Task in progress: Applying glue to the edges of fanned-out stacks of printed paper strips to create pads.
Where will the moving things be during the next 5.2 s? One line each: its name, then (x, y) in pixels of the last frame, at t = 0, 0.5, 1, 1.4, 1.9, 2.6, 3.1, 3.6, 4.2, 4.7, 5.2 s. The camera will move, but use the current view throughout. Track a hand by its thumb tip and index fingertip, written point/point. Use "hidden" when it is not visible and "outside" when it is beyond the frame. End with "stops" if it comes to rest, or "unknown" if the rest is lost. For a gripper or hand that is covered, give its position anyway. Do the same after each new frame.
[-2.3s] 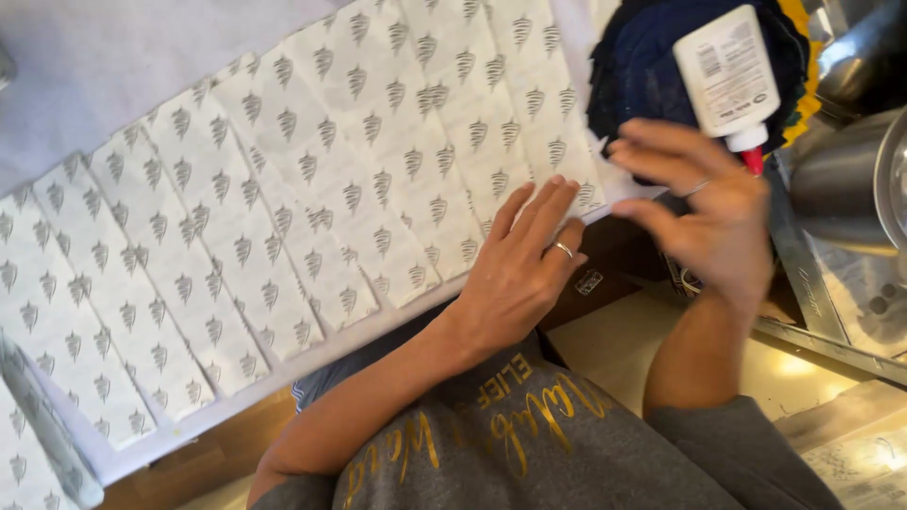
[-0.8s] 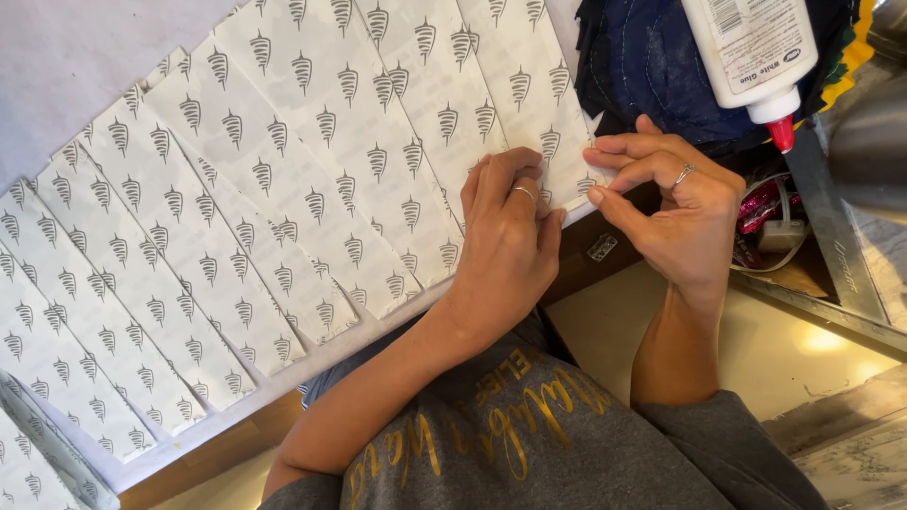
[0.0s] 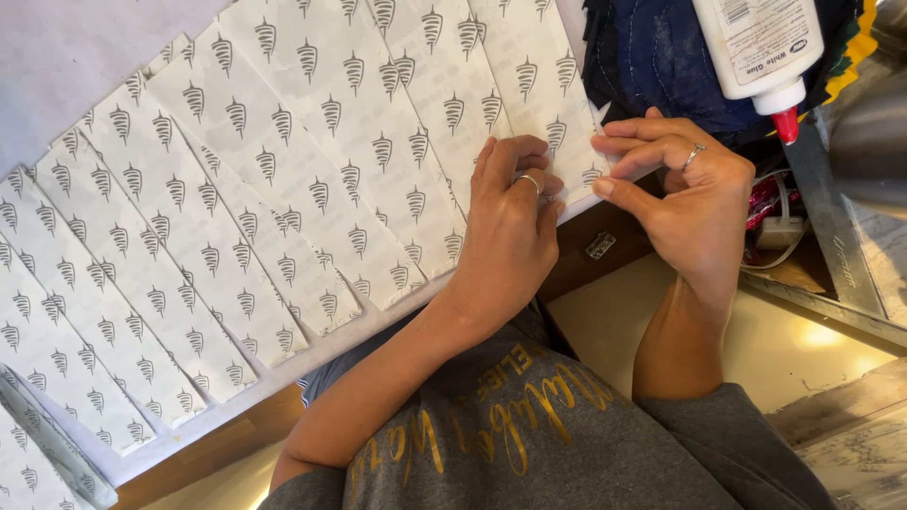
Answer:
batch of printed white paper strips: (312, 198) (294, 196) (291, 197) (290, 200) (295, 199) (294, 203) (289, 208) (287, 210) stops
left hand: (540, 201)/(554, 191) (558, 196)/(548, 187) (539, 193)/(548, 192) (506, 239)/(501, 216) (500, 251)/(496, 245) (492, 233)/(481, 245) (501, 231)/(484, 213) (465, 250)/(488, 220) (440, 287)/(432, 275) (436, 281)/(428, 290) (432, 274)/(426, 284)
right hand: (586, 176)/(615, 177) (596, 173)/(625, 168) (578, 177)/(615, 157) (547, 220)/(555, 186) (534, 232)/(531, 220) (522, 212)/(539, 214) (528, 201)/(528, 203) (522, 206)/(528, 204) (467, 273)/(457, 252) (471, 261)/(472, 261) (457, 251)/(469, 252)

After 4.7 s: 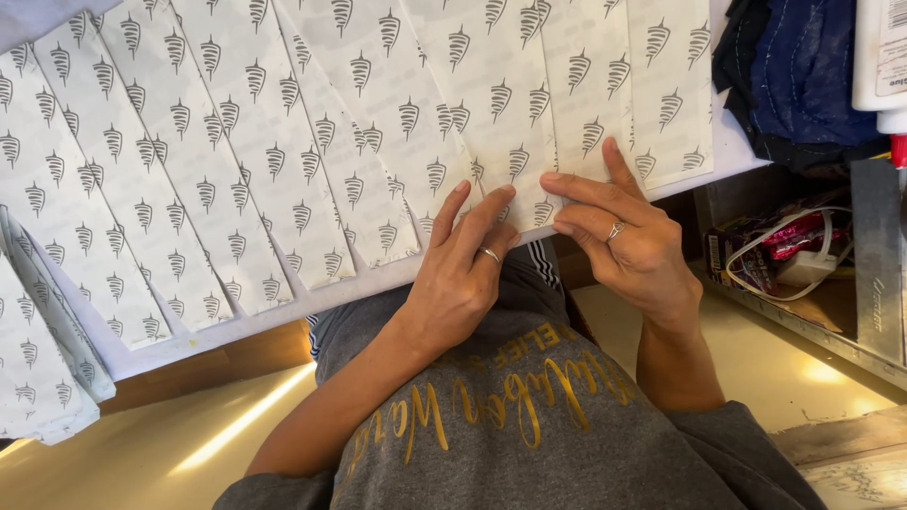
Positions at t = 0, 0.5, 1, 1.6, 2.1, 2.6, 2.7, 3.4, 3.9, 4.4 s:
batch of printed white paper strips: (376, 127) (378, 130) (372, 133) (363, 133) (367, 131) (368, 134) (369, 137) (372, 143) (368, 144) (355, 149)
left hand: (510, 231)/(499, 240) (510, 223)/(501, 233) (531, 213)/(508, 189) (496, 232)/(504, 216) (449, 263)/(438, 244) (445, 258)/(434, 255) (442, 254)/(434, 252) (425, 250)/(427, 241) (433, 247)/(433, 232) (377, 287)/(365, 267)
right hand: (554, 218)/(554, 219) (542, 205)/(560, 206) (553, 197)/(556, 198) (558, 200)/(548, 203) (480, 255)/(473, 229) (486, 237)/(484, 243) (483, 233)/(484, 238) (483, 221)/(479, 224) (464, 232)/(480, 224) (406, 277)/(394, 245)

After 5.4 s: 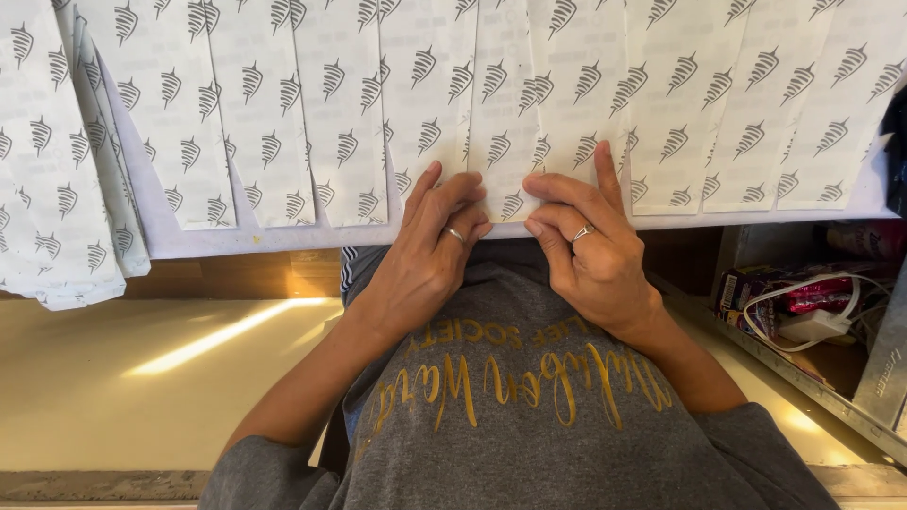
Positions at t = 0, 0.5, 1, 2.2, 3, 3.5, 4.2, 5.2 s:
batch of printed white paper strips: (489, 96) (490, 101) (491, 93) (432, 99) (430, 104) (434, 110) (432, 117) (424, 122)
left hand: (484, 221)/(474, 211) (483, 215)/(477, 211) (496, 209)/(483, 189) (424, 240)/(410, 212) (407, 241)/(410, 230) (408, 222)/(403, 214) (402, 220)/(391, 216) (382, 222)/(386, 214)
right hand: (532, 211)/(533, 216) (512, 205)/(530, 206) (529, 203)/(531, 203) (447, 235)/(447, 213) (451, 232)/(449, 229) (450, 221)/(452, 221) (437, 209)/(452, 210) (449, 211)/(448, 200)

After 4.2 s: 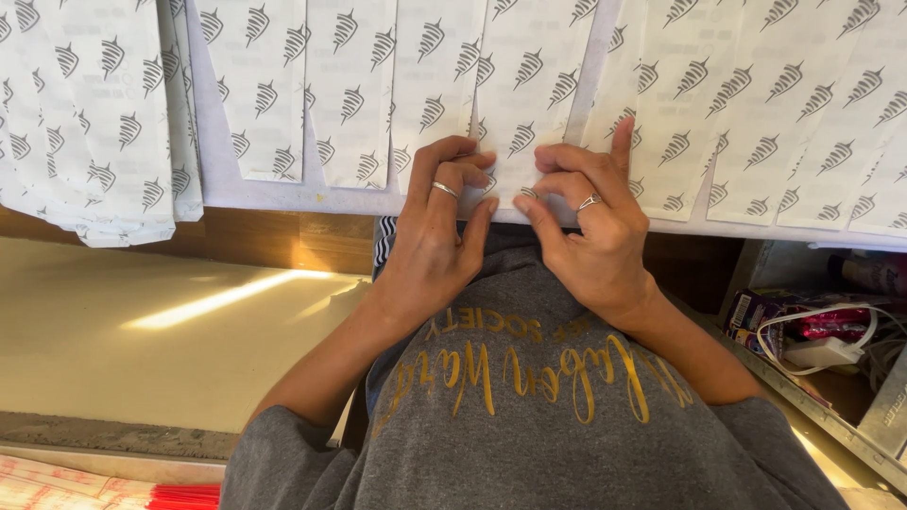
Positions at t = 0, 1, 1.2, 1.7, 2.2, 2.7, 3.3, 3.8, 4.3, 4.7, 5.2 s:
batch of printed white paper strips: (539, 92) (532, 96) (531, 89) (519, 87) (518, 91) (515, 96) (517, 97) (508, 87) (504, 81) (495, 81) (483, 92)
left hand: (488, 195)/(482, 189) (469, 194)/(479, 186) (427, 204)/(445, 193) (409, 213)/(407, 203) (406, 200)/(406, 196) (406, 193)/(396, 176) (419, 193)/(390, 172) (382, 199)/(391, 192) (337, 209)/(319, 178) (335, 210)/(333, 200) (325, 191)/(314, 193)
right hand: (521, 188)/(538, 191) (534, 192)/(538, 180) (530, 188)/(521, 178) (445, 214)/(451, 198) (451, 203)/(461, 207) (437, 192)/(455, 187) (450, 195)/(455, 186) (454, 197)/(448, 184) (360, 212)/(358, 184) (369, 208)/(375, 205) (367, 192)/(380, 197)

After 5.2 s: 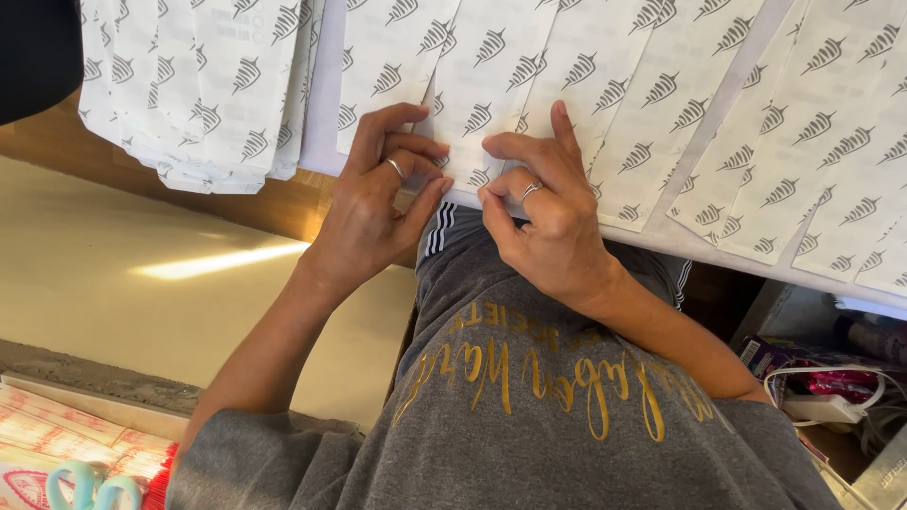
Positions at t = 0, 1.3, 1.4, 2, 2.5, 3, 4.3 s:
batch of printed white paper strips: (638, 106) (655, 95) (651, 98) (632, 94) (634, 97) (627, 101) (672, 93)
left hand: (446, 174)/(434, 174) (428, 166)/(422, 144) (410, 165)/(425, 154) (354, 176)/(351, 144) (350, 173)/(354, 169) (353, 152)/(331, 166) (355, 143)/(332, 127)
right hand: (481, 182)/(494, 190) (493, 179)/(498, 184) (494, 179)/(498, 183) (385, 177)/(398, 163) (394, 173)/(404, 182) (400, 162)/(406, 180) (382, 162)/(393, 141)

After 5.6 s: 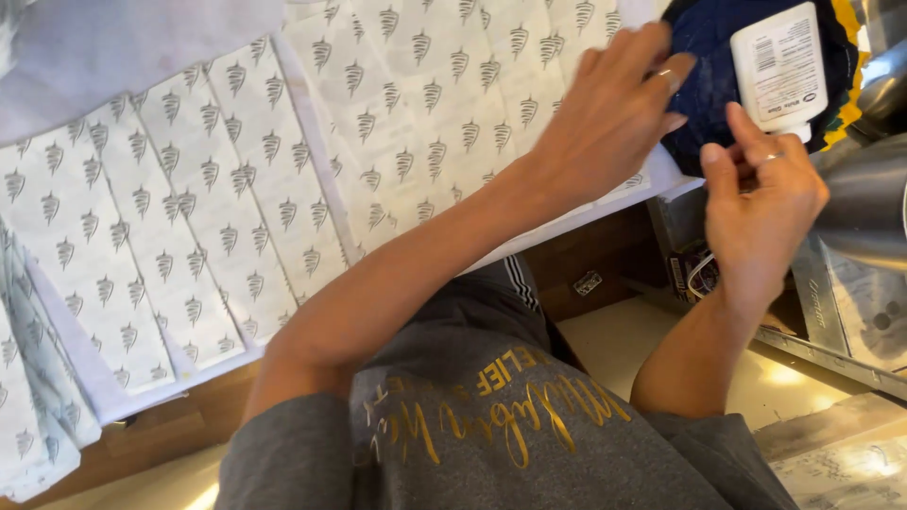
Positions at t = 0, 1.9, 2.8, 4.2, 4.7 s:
batch of printed white paper strips: (333, 177) (343, 183) (325, 177) (252, 176) (281, 187)
right hand: (713, 146)/(734, 105) (623, 165)/(641, 133) (413, 218)/(447, 119) (280, 255)/(212, 186) (347, 238)/(312, 130)

